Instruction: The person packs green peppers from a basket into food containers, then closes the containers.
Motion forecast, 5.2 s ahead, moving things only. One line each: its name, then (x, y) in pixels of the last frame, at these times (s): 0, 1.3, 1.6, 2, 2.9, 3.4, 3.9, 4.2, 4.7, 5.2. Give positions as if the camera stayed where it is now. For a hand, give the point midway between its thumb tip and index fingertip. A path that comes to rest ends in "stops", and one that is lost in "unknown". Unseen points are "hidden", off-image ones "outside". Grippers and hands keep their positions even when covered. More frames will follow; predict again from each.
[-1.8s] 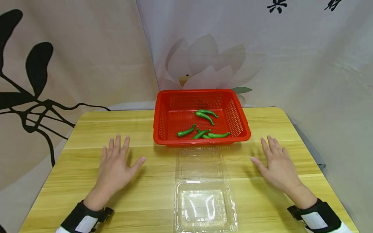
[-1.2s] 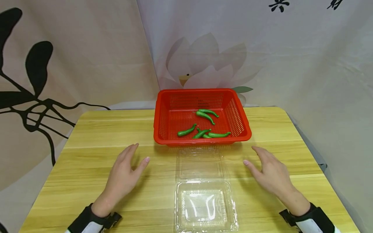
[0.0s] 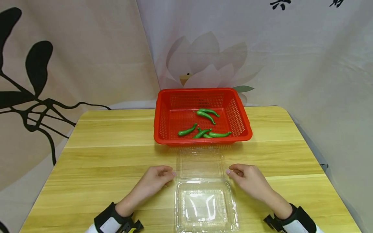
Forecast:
clear plastic clamshell container: (203, 188) (202, 191) (202, 193) (202, 194) (201, 186) (199, 182) (194, 180) (191, 178) (188, 177) (187, 176)
left hand: (172, 172) (177, 183) (177, 185) (177, 187) (177, 180) (178, 177) (173, 174) (169, 174) (166, 173) (165, 173)
right hand: (224, 170) (223, 182) (224, 184) (225, 186) (221, 176) (219, 171) (216, 166) (218, 164) (223, 153) (223, 141)

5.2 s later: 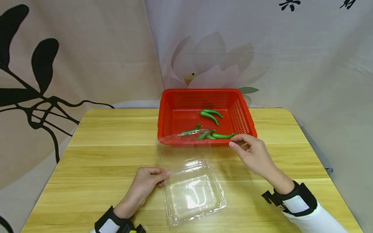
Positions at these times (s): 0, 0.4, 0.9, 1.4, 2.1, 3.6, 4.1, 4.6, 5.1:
green chili pepper: (206, 134) (206, 134) (206, 134) (206, 134) (206, 134) (202, 136) (204, 126) (208, 120) (212, 116)
right hand: (228, 143) (226, 135) (219, 122) (209, 121) (202, 128) (203, 135) (204, 132) (206, 124) (210, 119)

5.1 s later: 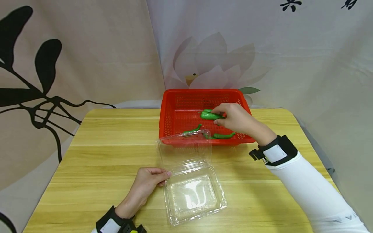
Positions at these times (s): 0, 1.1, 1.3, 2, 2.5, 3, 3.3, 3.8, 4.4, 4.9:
green chili pepper: (213, 116) (203, 152) (197, 164) (190, 181) (191, 185) (191, 186) (191, 185) (195, 185) stops
right hand: (211, 119) (202, 156) (196, 167) (189, 183) (192, 187) (192, 187) (191, 188) (193, 185) (193, 163) (201, 135)

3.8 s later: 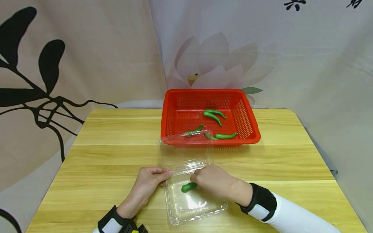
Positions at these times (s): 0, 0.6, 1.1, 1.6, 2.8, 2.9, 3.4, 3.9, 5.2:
green chili pepper with thin stem: (226, 137) (226, 137) (226, 137) (226, 137) (226, 137) (226, 137) (226, 137) (223, 137) (219, 125)
right hand: (194, 186) (195, 163) (203, 136) (211, 117) (215, 127) (216, 129) (219, 133) (223, 137) (221, 129)

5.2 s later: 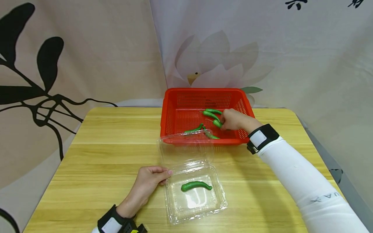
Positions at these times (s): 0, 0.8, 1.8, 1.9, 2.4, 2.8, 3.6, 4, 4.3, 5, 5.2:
green chili pepper with thin stem: (220, 125) (222, 117) (220, 116) (220, 117) (216, 120) (213, 133) (201, 162) (196, 174) (193, 188) (193, 197) (194, 199)
right hand: (220, 128) (220, 120) (215, 119) (215, 119) (213, 124) (209, 136) (197, 165) (192, 177) (191, 190) (193, 199) (194, 200)

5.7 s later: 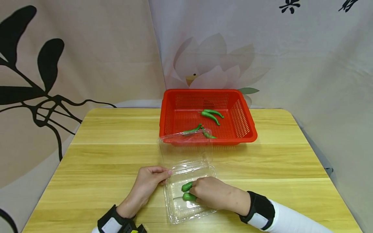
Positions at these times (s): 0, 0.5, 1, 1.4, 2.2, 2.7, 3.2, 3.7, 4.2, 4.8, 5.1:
right hand: (194, 199) (194, 197) (188, 190) (189, 174) (196, 130) (200, 114) (198, 108) (201, 120) (203, 133) (208, 131) (210, 132)

